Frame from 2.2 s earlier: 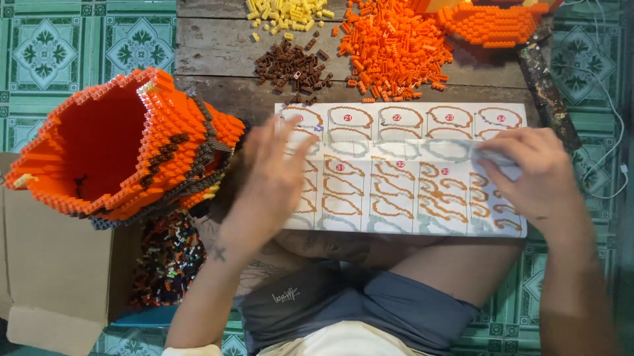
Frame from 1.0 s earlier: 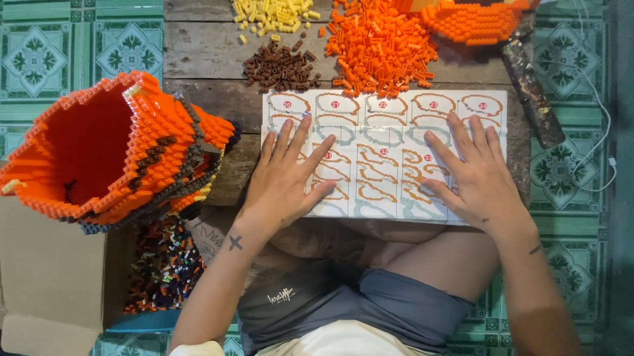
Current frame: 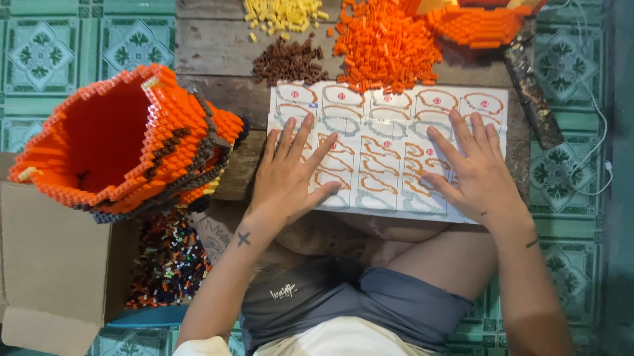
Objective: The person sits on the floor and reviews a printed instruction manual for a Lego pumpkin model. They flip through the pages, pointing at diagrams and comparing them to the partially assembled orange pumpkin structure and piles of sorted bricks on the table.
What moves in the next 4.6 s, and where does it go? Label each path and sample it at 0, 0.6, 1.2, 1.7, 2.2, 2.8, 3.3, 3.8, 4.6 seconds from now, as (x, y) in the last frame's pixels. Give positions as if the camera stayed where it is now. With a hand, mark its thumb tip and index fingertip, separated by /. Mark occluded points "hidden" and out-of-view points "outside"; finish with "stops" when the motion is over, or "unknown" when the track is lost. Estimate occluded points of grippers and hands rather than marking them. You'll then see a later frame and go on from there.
left hand: (340, 182)/(333, 134) (326, 220)/(335, 173) (308, 193)/(328, 180) (323, 216)/(327, 184) (329, 176)/(311, 132) (293, 155)/(292, 124) (280, 202)/(255, 177) (278, 221)/(253, 180) (276, 202)/(264, 183)
right hand: (424, 177)/(431, 130) (428, 218)/(422, 196) (427, 206)/(415, 195) (425, 216)/(418, 199) (405, 194)/(424, 139) (411, 185)/(429, 131) (487, 209)/(505, 184) (491, 222)/(509, 196) (478, 211)/(482, 194)

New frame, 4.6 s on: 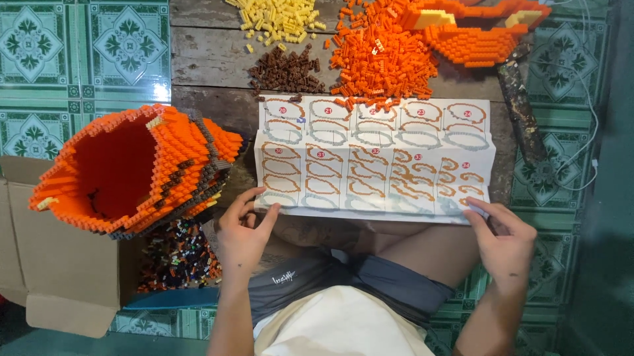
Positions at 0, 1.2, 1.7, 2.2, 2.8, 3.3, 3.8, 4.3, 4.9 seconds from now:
printed instruction sheet: (374, 159) (374, 156) (372, 157) (369, 168) (379, 175) (379, 172) (377, 188) (377, 188) (378, 178)
left hand: (275, 209)/(264, 190) (352, 195)/(345, 153) (329, 165)/(322, 120) (328, 163)/(321, 129) (322, 176)/(320, 139) (318, 174)/(314, 141) (327, 136)/(314, 95) (310, 98)/(309, 69) (297, 191)/(294, 174)
right hand: (466, 216)/(470, 200) (402, 205)/(413, 161) (441, 164)/(446, 129) (439, 169)/(440, 136) (365, 122)/(366, 110) (338, 92)/(337, 90) (332, 94)/(324, 86) (329, 96)/(324, 91) (305, 138)/(297, 132)

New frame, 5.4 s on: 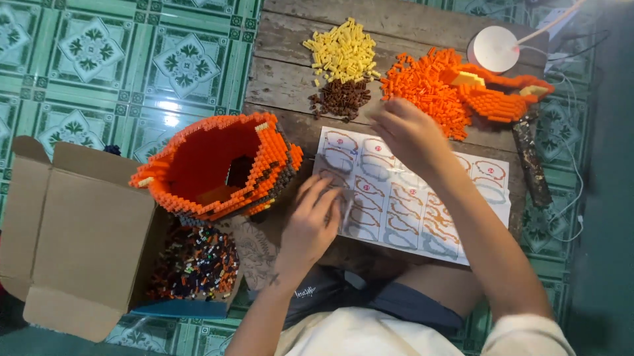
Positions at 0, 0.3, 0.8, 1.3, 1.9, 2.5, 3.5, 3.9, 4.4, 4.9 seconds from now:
printed instruction sheet: (409, 198) (405, 195) (404, 187) (402, 184) (403, 179) (406, 178) (394, 180) stops
left hand: (337, 201)/(341, 189) (309, 231)/(302, 208) (326, 218)/(321, 201) (328, 209)/(326, 193) (327, 206)/(332, 191) (348, 222)/(349, 196) (347, 220)/(348, 196) (349, 223)/(347, 197) (354, 221)/(347, 198) (380, 195)/(370, 155)
right hand: (376, 129)/(371, 120) (505, 224)/(510, 208) (492, 257)/(503, 235) (489, 244)/(496, 231) (481, 240)/(490, 223) (371, 241)/(370, 214) (465, 245)/(494, 218) (467, 248)/(493, 222) (468, 242)/(479, 222) (430, 213)/(452, 173)

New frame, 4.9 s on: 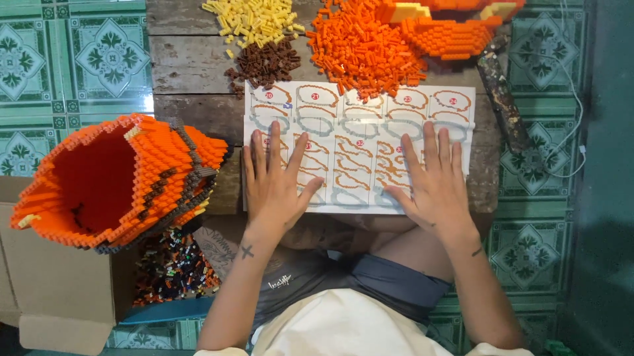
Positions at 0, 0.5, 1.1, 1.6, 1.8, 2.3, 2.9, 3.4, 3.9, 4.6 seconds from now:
large hollow orange brick pumpkin model: (121, 181) (121, 181) (121, 181) (121, 181) (121, 181) (123, 181) (103, 164) (116, 162) (121, 163) (103, 153)
left hand: (325, 178)/(305, 134) (320, 177)/(291, 132) (287, 183)/(284, 161) (284, 209)/(286, 194) (265, 229)/(268, 218) (140, 241)/(14, 227) (135, 231)/(39, 191) (161, 225)/(112, 198) (138, 227)/(101, 199) (100, 228)/(76, 195)
right hand: (385, 186)/(404, 135) (385, 187)/(405, 133) (389, 186)/(406, 134) (389, 185)/(407, 135) (388, 185)/(406, 134) (389, 189)/(405, 140) (356, 179)/(364, 135) (350, 163)/(366, 124) (351, 165)/(368, 127) (352, 170)/(370, 131)

